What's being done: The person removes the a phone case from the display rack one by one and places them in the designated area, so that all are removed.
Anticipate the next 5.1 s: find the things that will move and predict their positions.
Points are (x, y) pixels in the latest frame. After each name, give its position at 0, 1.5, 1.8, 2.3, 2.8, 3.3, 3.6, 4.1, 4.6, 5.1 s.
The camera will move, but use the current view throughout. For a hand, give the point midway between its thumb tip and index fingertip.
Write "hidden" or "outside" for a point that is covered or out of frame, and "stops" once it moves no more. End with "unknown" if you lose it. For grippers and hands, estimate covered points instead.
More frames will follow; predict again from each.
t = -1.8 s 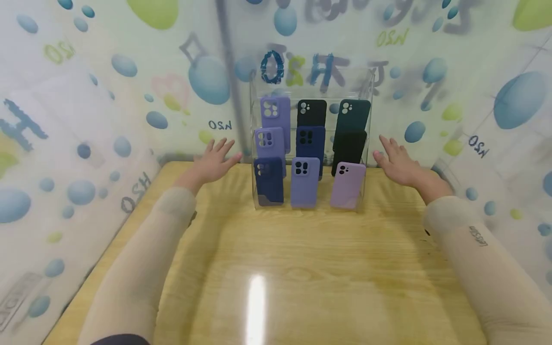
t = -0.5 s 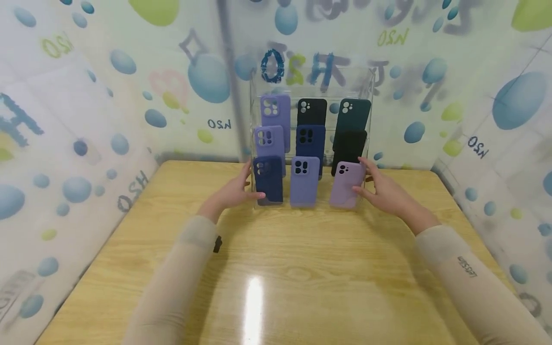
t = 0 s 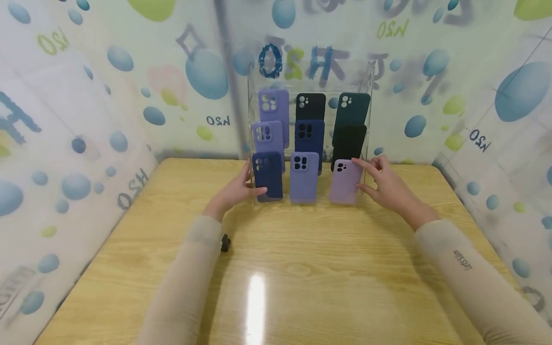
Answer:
pinkish lilac phone case: (346, 181) (348, 166) (337, 162) (288, 215) (263, 240) (256, 250) stops
right hand: (350, 174) (355, 160) (346, 154) (293, 199) (267, 225) (265, 235) (266, 226) (274, 199) (291, 164) (311, 155)

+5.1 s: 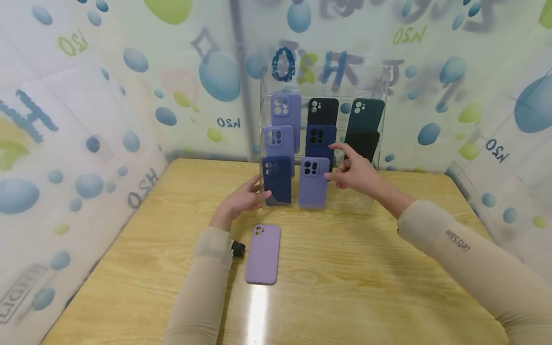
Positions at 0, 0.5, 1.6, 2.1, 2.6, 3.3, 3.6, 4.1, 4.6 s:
periwinkle phone case: (314, 182) (314, 183) (307, 182) (310, 170) (299, 209) (295, 245) (295, 251) (293, 254) (290, 249)
right hand: (322, 160) (320, 173) (314, 173) (319, 163) (308, 196) (303, 230) (301, 234) stops

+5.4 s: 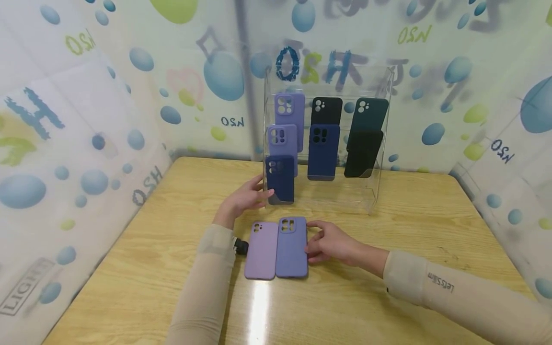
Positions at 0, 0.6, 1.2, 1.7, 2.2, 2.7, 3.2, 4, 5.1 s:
navy blue phone case: (279, 179) (279, 179) (279, 179) (279, 179) (279, 179) (278, 181) (279, 183) (278, 182) (291, 169)
right hand: (301, 237) (301, 240) (300, 237) (307, 199) (297, 162) (280, 170) (284, 173) (283, 173) (297, 158)

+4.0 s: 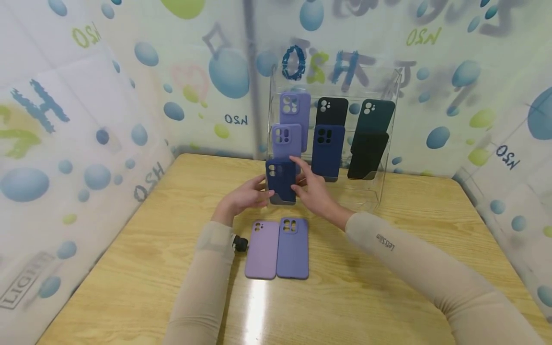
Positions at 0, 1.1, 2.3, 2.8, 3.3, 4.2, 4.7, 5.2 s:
navy blue phone case: (281, 181) (295, 169) (308, 168) (318, 198) (324, 234) (324, 250) stops
right hand: (286, 172) (301, 158) (319, 153) (329, 182) (331, 215) (330, 235) (331, 237) (331, 240)

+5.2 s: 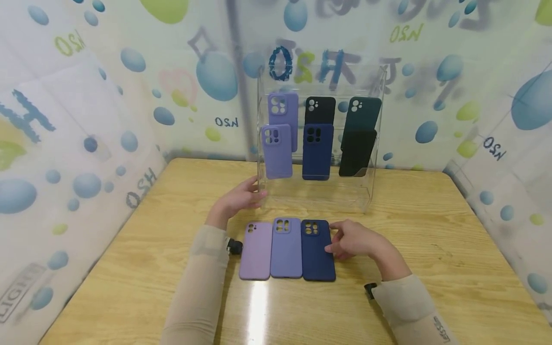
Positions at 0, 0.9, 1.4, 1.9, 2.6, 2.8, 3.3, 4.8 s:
black phone case: (357, 153) (357, 153) (357, 153) (349, 154) (348, 154) (350, 154) (349, 153) (353, 138)
right hand: (324, 238) (354, 146) (363, 138) (352, 142) (353, 141) (354, 141) (354, 141) (362, 123)

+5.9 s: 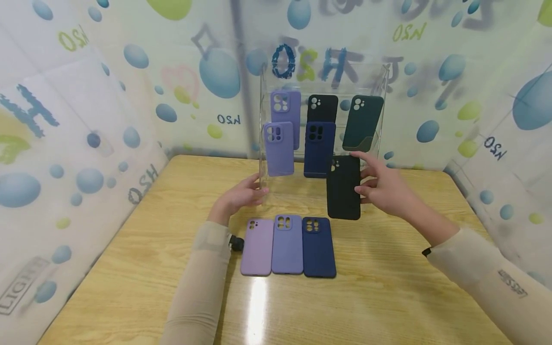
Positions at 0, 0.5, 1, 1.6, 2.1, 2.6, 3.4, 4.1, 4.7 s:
black phone case: (343, 187) (346, 210) (349, 231) (348, 243) (349, 248) stops
right hand: (348, 171) (349, 192) (352, 212) (351, 227) (354, 230) (353, 230) (351, 234) (346, 221) (335, 183)

